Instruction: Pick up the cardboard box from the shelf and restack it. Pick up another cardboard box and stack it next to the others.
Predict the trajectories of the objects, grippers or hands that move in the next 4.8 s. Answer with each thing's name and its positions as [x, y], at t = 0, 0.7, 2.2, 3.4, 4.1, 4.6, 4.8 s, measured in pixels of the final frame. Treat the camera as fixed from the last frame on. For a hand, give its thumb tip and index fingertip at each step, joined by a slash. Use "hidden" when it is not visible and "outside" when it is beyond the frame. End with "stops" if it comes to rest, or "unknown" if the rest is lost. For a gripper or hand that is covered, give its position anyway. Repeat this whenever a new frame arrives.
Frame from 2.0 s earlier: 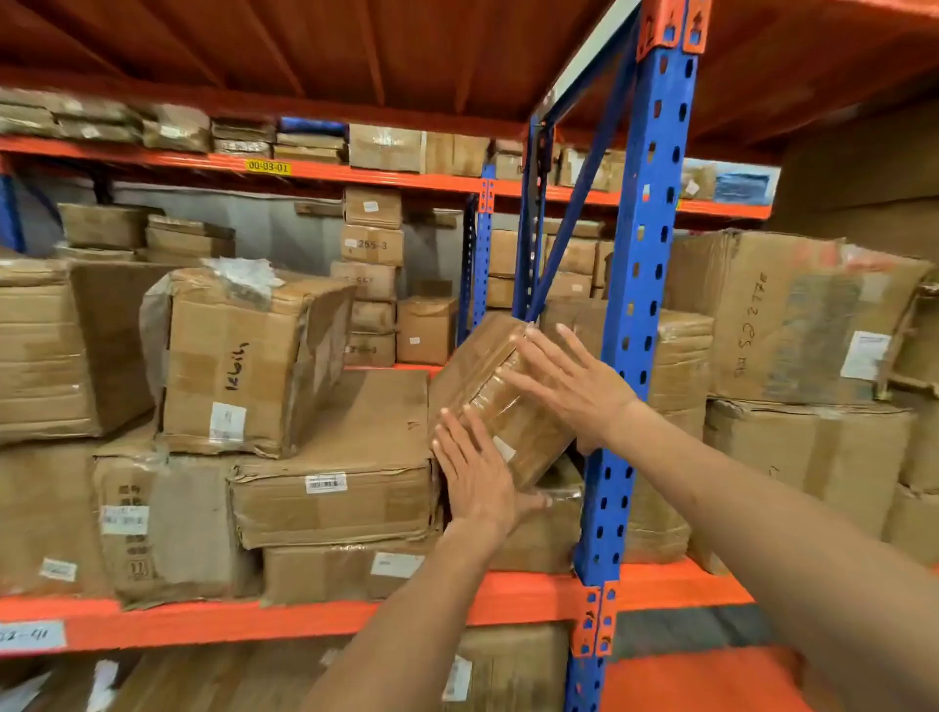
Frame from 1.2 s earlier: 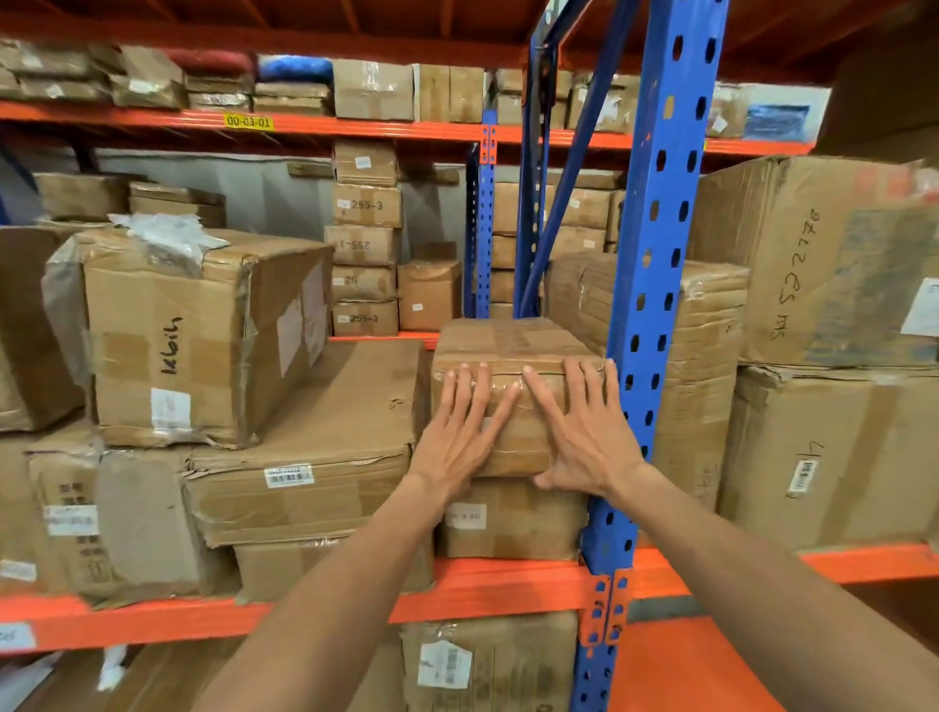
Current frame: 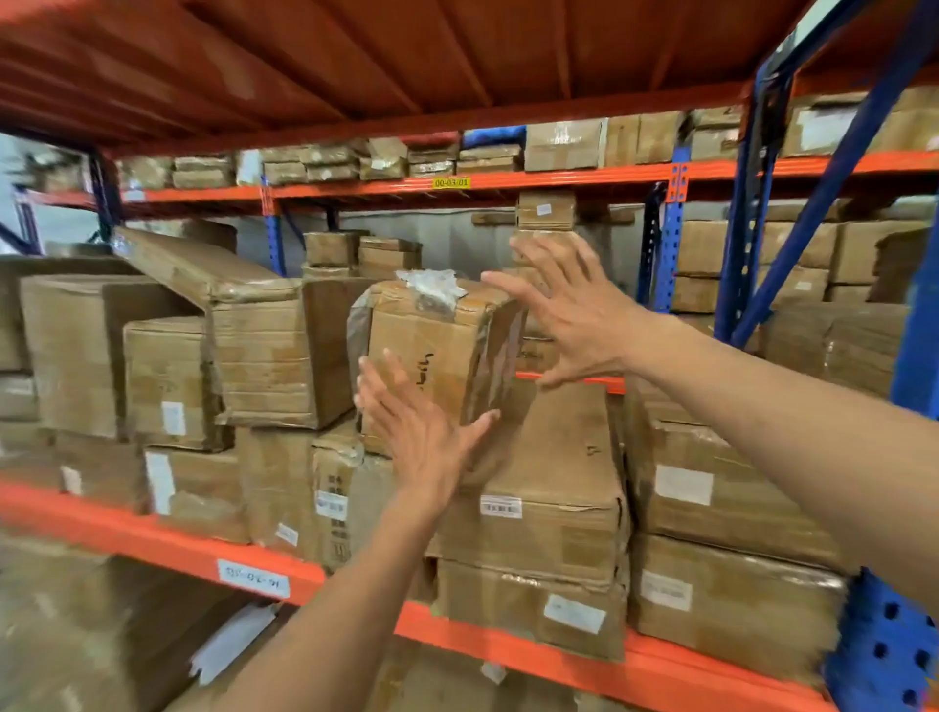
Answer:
cardboard box marked 'lebih': [437, 360] [436, 364] [741, 366] [764, 357] stops
wrinkled cardboard box: [286, 352] [286, 352] [286, 352] [286, 352] [286, 352] [308, 359] [313, 362]
left hand: [498, 412]/[386, 354] [465, 442]/[368, 363] [696, 449]/[772, 318] [577, 412]/[537, 302] [306, 396]/[186, 366] [312, 392]/[202, 363] [310, 398]/[206, 354]
right hand: [539, 388]/[490, 271] [471, 372]/[359, 337] [797, 455]/[819, 304] [638, 362]/[641, 264] [315, 344]/[215, 293] [308, 338]/[196, 328] [310, 345]/[201, 320]

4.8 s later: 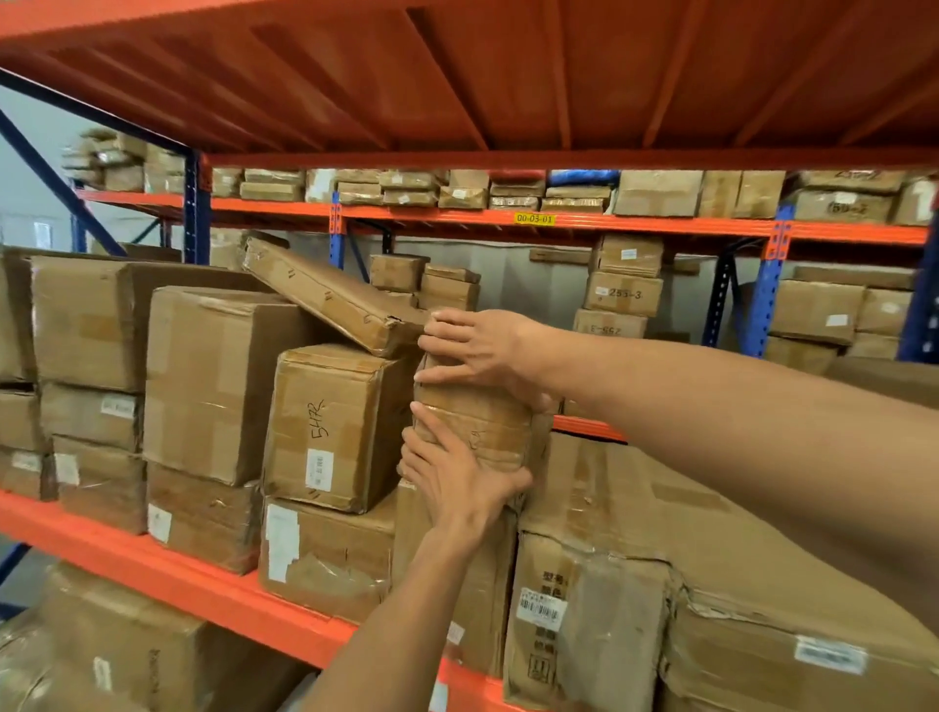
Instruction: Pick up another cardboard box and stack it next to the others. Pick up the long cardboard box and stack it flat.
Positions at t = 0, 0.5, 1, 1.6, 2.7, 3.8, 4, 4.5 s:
wrinkled cardboard box: [478, 414] [566, 407] [732, 445] [825, 501] [822, 527] stops
long flat cardboard box: [335, 295] [335, 295] [335, 295] [335, 295] [335, 295] [342, 298] [343, 303] [385, 308]
left hand: [534, 472]/[409, 405] [571, 516]/[554, 376] [695, 547]/[758, 404] [826, 624]/[904, 468] [642, 500]/[671, 394] [408, 341]/[403, 295] [399, 333]/[401, 310] [400, 329]/[400, 293]
right hand: [538, 407]/[413, 364] [643, 482]/[588, 351] [802, 560]/[816, 397] outside [788, 491]/[814, 390] [438, 376]/[438, 312] [431, 367]/[427, 309] [439, 347]/[447, 305]

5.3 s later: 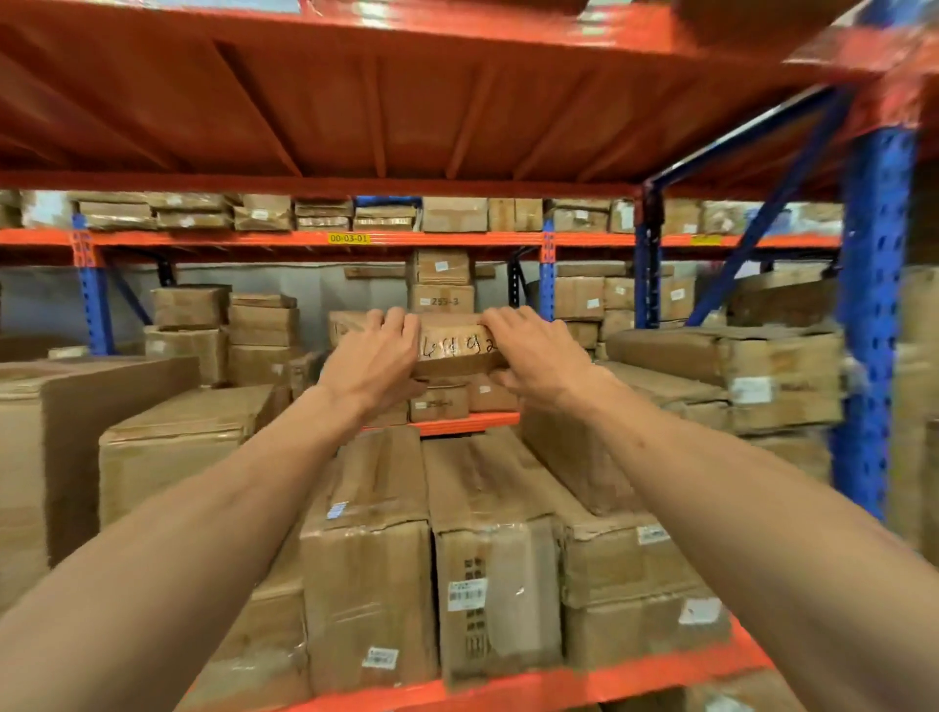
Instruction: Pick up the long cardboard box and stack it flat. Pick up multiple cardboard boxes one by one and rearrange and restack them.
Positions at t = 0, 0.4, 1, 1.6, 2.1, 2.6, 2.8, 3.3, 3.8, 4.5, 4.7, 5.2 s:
long flat cardboard box: [448, 345] [586, 356] [610, 372] [600, 371] [580, 364] stops
cardboard box marked '5472': [183, 462] [183, 462] [183, 462] [183, 462] [183, 462] [183, 462] [183, 462] [202, 494] [254, 424] [512, 438] [506, 447] [514, 448]
left hand: [417, 396]/[401, 340] [600, 397]/[581, 347] [670, 415]/[633, 369] [671, 413]/[630, 363] [549, 460]/[509, 370] [298, 485]/[163, 456] [254, 521]/[90, 523] [256, 536]/[90, 526] [287, 490]/[215, 392] [499, 525]/[513, 403] [502, 529]/[509, 416] [511, 537]/[514, 421]
right hand: [493, 374]/[487, 324] [669, 385]/[661, 333] [711, 399]/[701, 356] [706, 398]/[692, 350] [629, 409]/[622, 341] [383, 454]/[352, 381] [302, 481]/[219, 416] [235, 456]/[90, 493] [320, 430]/[230, 360] [545, 518]/[545, 396] [545, 531]/[545, 410] [546, 531]/[549, 409]

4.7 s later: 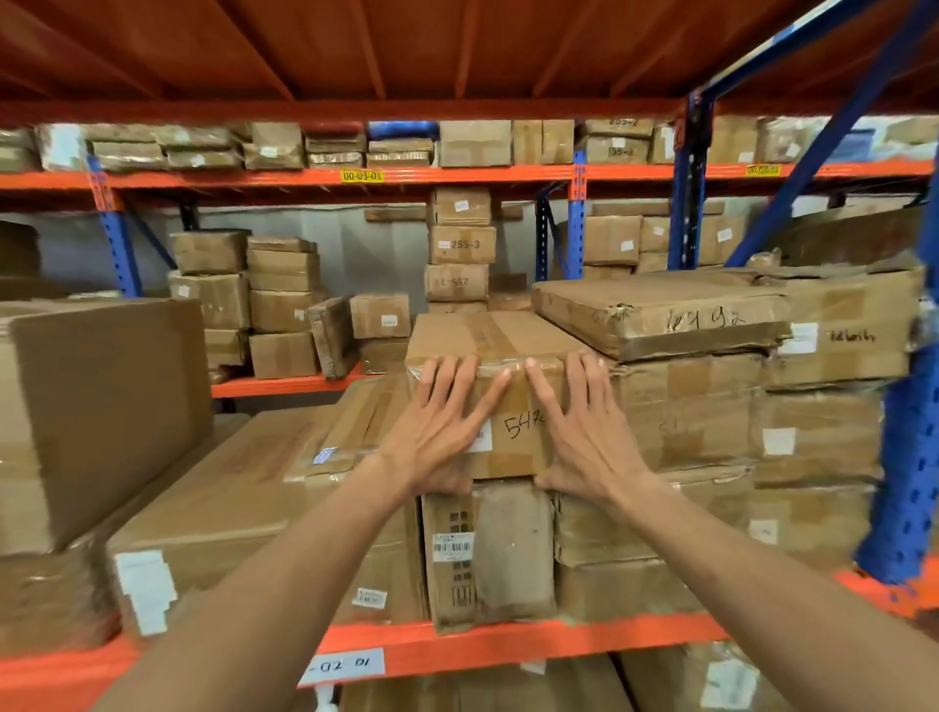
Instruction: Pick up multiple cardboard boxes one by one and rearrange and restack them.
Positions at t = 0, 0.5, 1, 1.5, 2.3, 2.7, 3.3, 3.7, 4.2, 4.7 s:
cardboard box marked '5472': [496, 399] [503, 400] [526, 372] [526, 372] [526, 372] [526, 372] [526, 372] hidden hidden hidden
large cardboard box marked '3503': [91, 415] [91, 415] [91, 415] outside [76, 419] [153, 442] [127, 443] outside stops
left hand: [483, 487]/[495, 366] [494, 495]/[500, 371] [323, 481]/[240, 385] outside [105, 441]/[35, 350] [176, 498]/[173, 387] [109, 479]/[100, 395] outside outside outside
right hand: [532, 490]/[536, 360] [532, 490]/[540, 359] [378, 426]/[376, 328] [9, 418]/outside [122, 397]/[185, 356] [211, 469]/[263, 363] [216, 423]/[244, 385] outside/[20, 298] outside outside

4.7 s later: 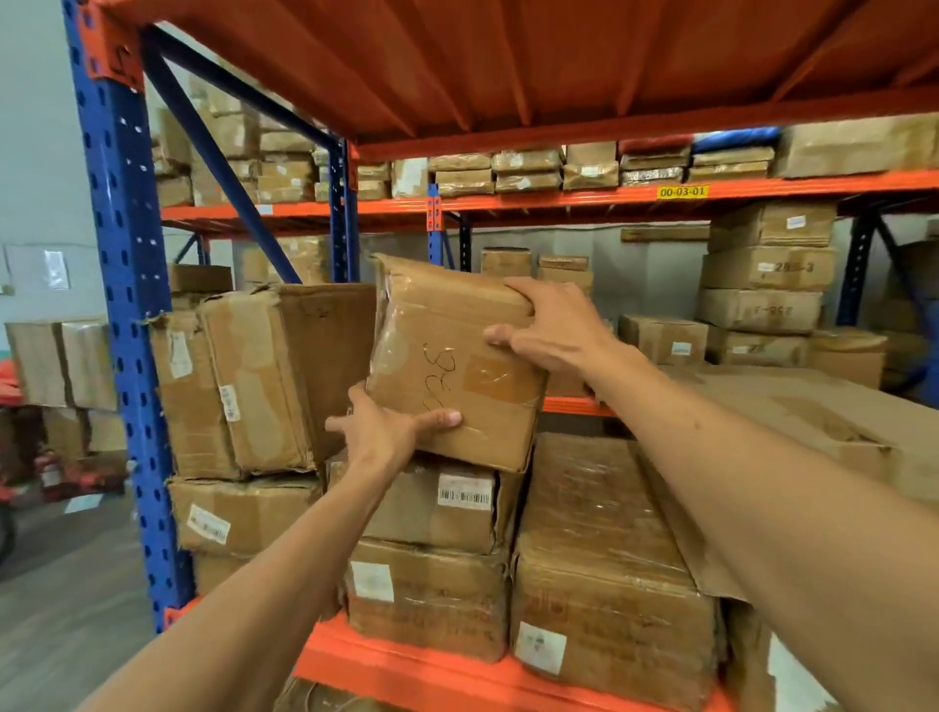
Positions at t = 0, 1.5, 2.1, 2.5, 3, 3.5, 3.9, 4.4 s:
cardboard box marked '928': [458, 364] [548, 478] stops
narrow worn cardboard box: [282, 376] [282, 376] [242, 377] [295, 373] [343, 401] [181, 391] stops
torn cardboard box with white label: [191, 391] [191, 391] [191, 391] [191, 391] [191, 391] [191, 391] [208, 385] [237, 391]
left hand: [466, 412]/[376, 385] [444, 403]/[366, 342] [330, 420]/[225, 383] [359, 446]/[341, 332] [394, 478]/[412, 377] [240, 373]/[161, 348] [249, 421]/[171, 379] [249, 462]/[233, 376]
right hand: [486, 325]/[503, 277] [533, 405]/[542, 329] [279, 338]/[186, 313] [390, 411]/[377, 305] [430, 471]/[463, 374] [282, 376]/[275, 302] [210, 353]/[156, 334] [293, 429]/[262, 350]

